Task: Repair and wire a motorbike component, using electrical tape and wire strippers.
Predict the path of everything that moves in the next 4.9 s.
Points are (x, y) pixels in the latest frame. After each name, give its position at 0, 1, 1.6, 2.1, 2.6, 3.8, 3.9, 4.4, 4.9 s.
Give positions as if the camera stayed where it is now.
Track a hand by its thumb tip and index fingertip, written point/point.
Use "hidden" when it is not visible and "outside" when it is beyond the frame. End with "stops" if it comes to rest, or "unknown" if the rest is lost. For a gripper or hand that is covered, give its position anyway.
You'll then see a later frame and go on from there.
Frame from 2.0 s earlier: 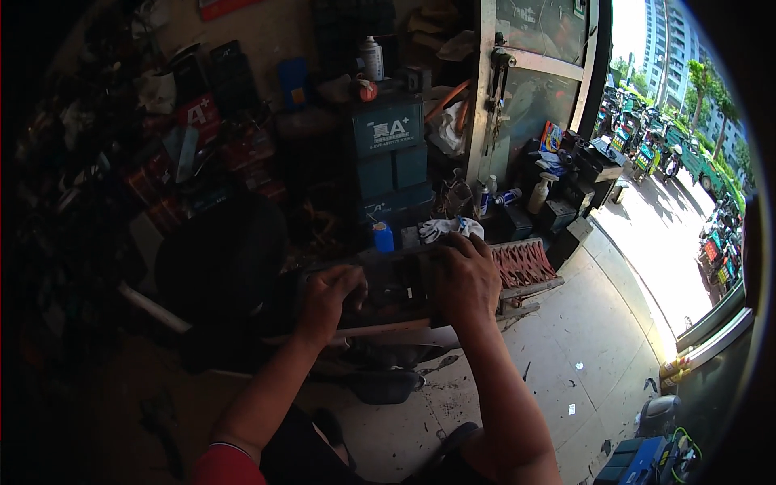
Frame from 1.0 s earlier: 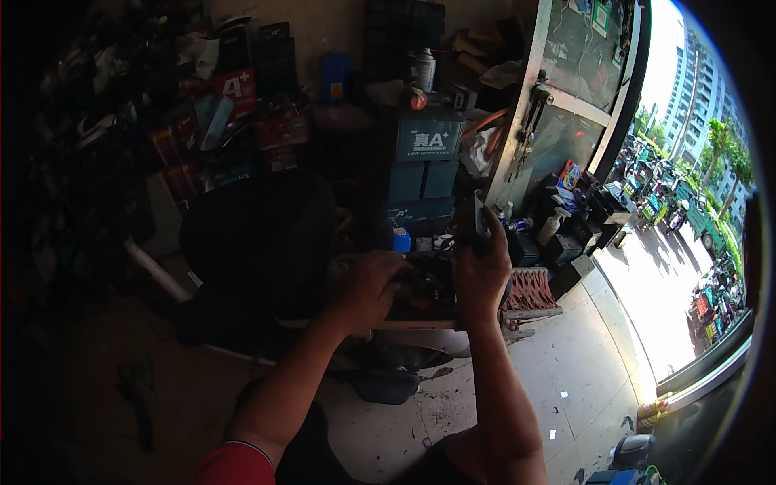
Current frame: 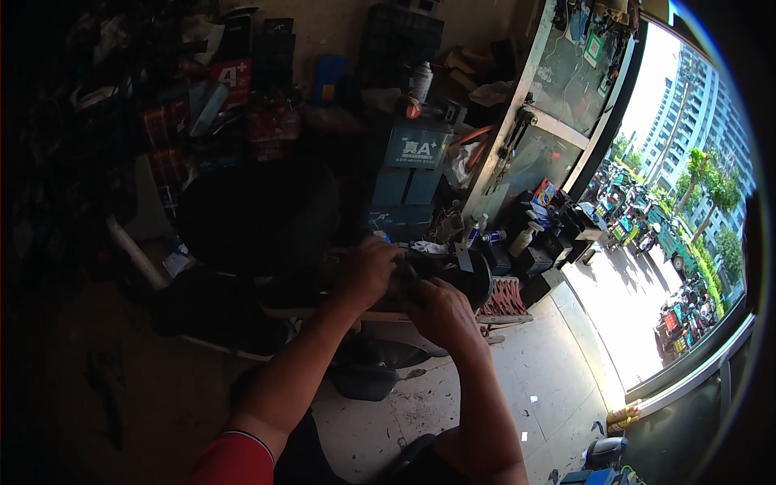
left hand: (391, 268)/(398, 256) (403, 305)/(417, 285) (406, 273)/(410, 261) (416, 315)/(417, 299) (410, 317)/(404, 301) (402, 315)/(400, 306) (399, 313)/(395, 305) (397, 314)/(390, 305) (396, 308)/(400, 289)
right hand: (408, 300)/(413, 294) (415, 299)/(416, 290) (424, 291)/(427, 285) (426, 310)/(426, 301) (411, 309)/(411, 297) (409, 317)/(410, 303) (406, 316)/(407, 303) (406, 315)/(406, 302) (402, 311)/(407, 296)

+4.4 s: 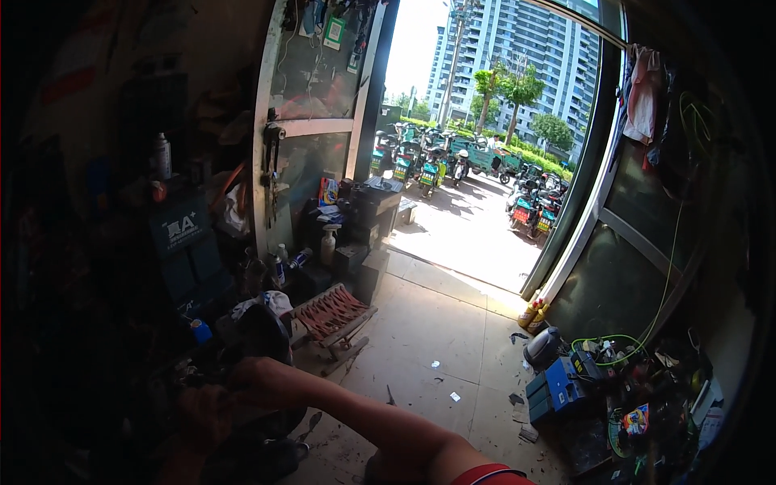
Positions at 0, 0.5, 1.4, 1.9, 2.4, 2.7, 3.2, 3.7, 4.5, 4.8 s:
black electrical module with metal bracket and red-plug cables: (227, 339) (227, 339) (227, 339) (227, 339) (227, 339) (227, 339) (227, 339) (210, 318) (222, 282) (209, 279)
left hand: (231, 400)/(221, 395) (225, 397)/(216, 378) (216, 398)/(214, 390) (218, 400)/(215, 390) (219, 398)/(211, 394) (222, 405)/(213, 397) (167, 407)/(167, 398) (187, 401)/(188, 392) (218, 386)/(211, 361) (218, 387)/(209, 361)
right hand: (237, 398)/(232, 385) (231, 396)/(226, 380) (229, 390)/(223, 380) (229, 391)/(225, 382) (228, 394)/(224, 383) (231, 394)/(227, 386) (222, 375)/(227, 366) (214, 330)/(228, 323) (226, 292)/(228, 293) (218, 282)/(219, 284)

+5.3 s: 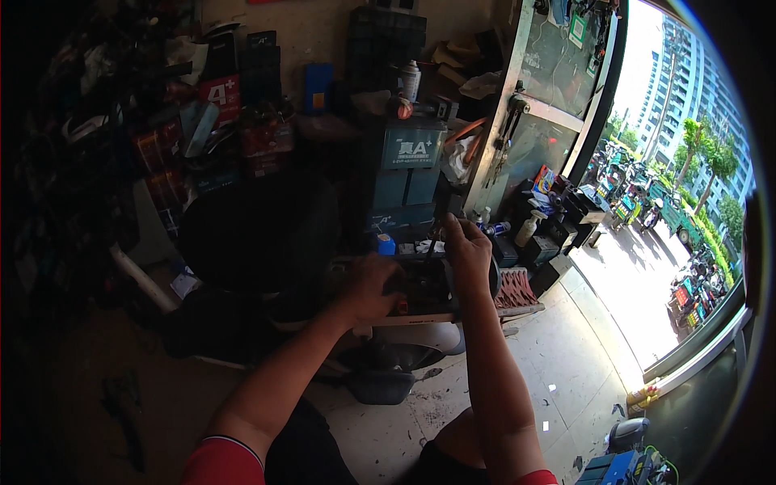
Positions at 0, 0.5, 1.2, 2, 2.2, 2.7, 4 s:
black electrical module with metal bracket and red-plug cables: (450, 216) (416, 261) (421, 271) (585, 230) (599, 258) (538, 293) (419, 281)
left hand: (398, 300)/(398, 277) (392, 299)/(397, 273) (393, 290)/(398, 274) (388, 290)/(399, 270) (389, 291)/(403, 268) (398, 287)/(399, 272) (387, 283)/(385, 257)
right hand: (445, 220)/(440, 229) (417, 266)/(413, 254) (419, 270)/(415, 268) (598, 221)/(590, 214) (611, 249)/(608, 241) (536, 290)/(532, 284) (421, 300)/(421, 291)

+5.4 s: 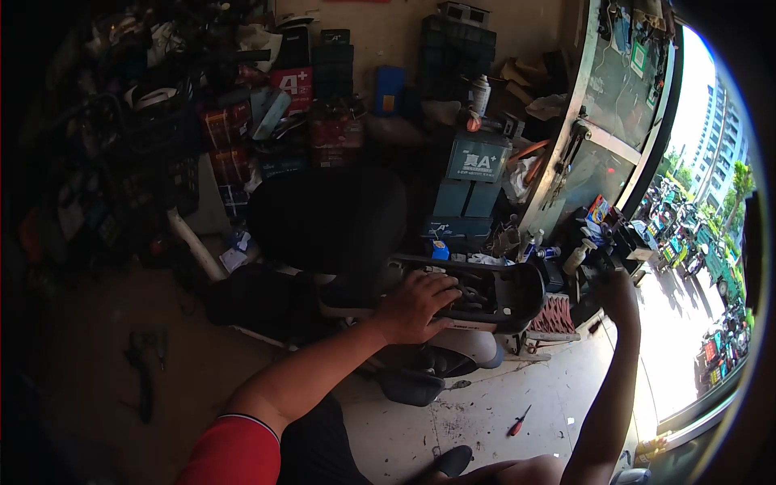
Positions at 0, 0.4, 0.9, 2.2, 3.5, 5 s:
black electrical module with metal bracket and red-plug cables: (603, 269) (538, 274) hidden hidden hidden hidden
red-handled screwdriver: (519, 422) (519, 422) (519, 422) (523, 424) (463, 380) (451, 367)
left hand: (450, 323)/(461, 294) (443, 320)/(456, 292) (456, 330)/(478, 299) (464, 301)/(477, 297) (471, 314)/(471, 306) (452, 324)/(463, 299)
right hand: (590, 277)/(591, 291) (543, 275)/(549, 262) outside (513, 438)/(510, 433) (459, 388)/(462, 379) (450, 373)/(457, 362)

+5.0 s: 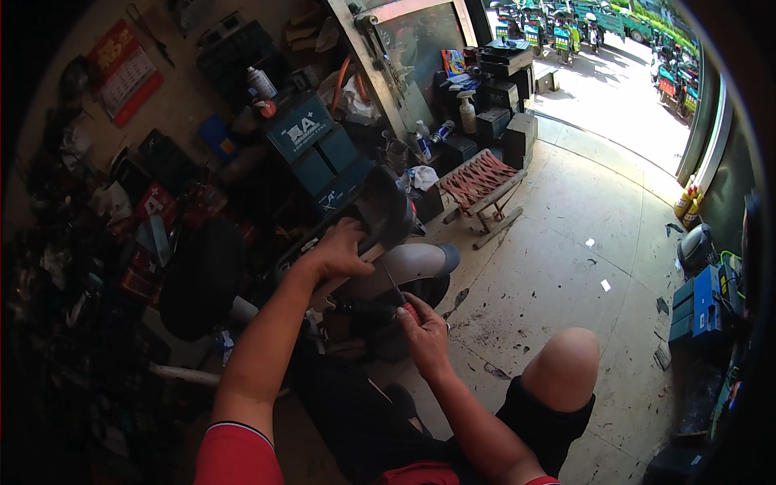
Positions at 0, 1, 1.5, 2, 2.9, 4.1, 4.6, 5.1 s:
red-handled screwdriver: (405, 303) (402, 291) (408, 295) (406, 286) (424, 295) stops
left hand: (369, 272)/(366, 243) (373, 268)/(366, 246) (375, 266)/(369, 243) (382, 264)/(375, 237) (408, 263)/(420, 258) (397, 262)/(411, 256) stops
right hand: (401, 311)/(403, 296) (407, 285)/(403, 290) (413, 287)/(403, 282) (406, 291)/(401, 291) (429, 307)/(428, 302) (430, 310)/(428, 298) (417, 308)/(429, 290) (428, 307)/(421, 301)

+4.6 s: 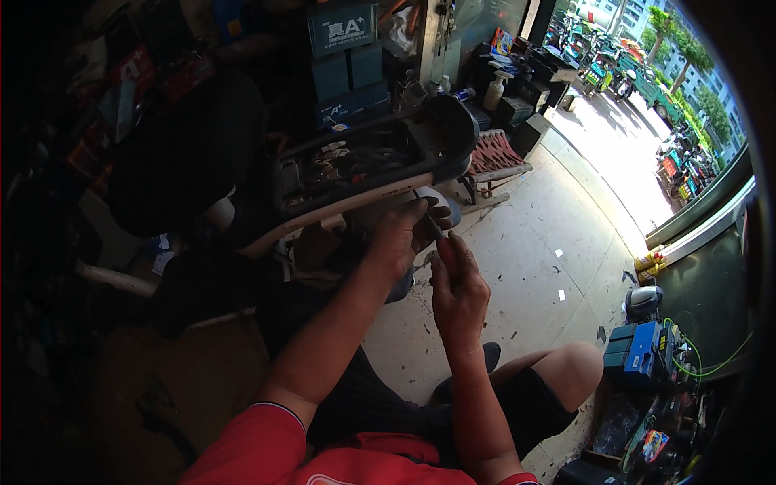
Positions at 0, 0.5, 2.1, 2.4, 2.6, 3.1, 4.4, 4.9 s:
right hand: (440, 258)/(447, 242) (449, 260)/(435, 250) (432, 265)/(449, 241) (431, 263)/(449, 236) (438, 262)/(442, 245) (438, 261)/(457, 235) (458, 250)/(436, 252) (443, 256)/(442, 242)

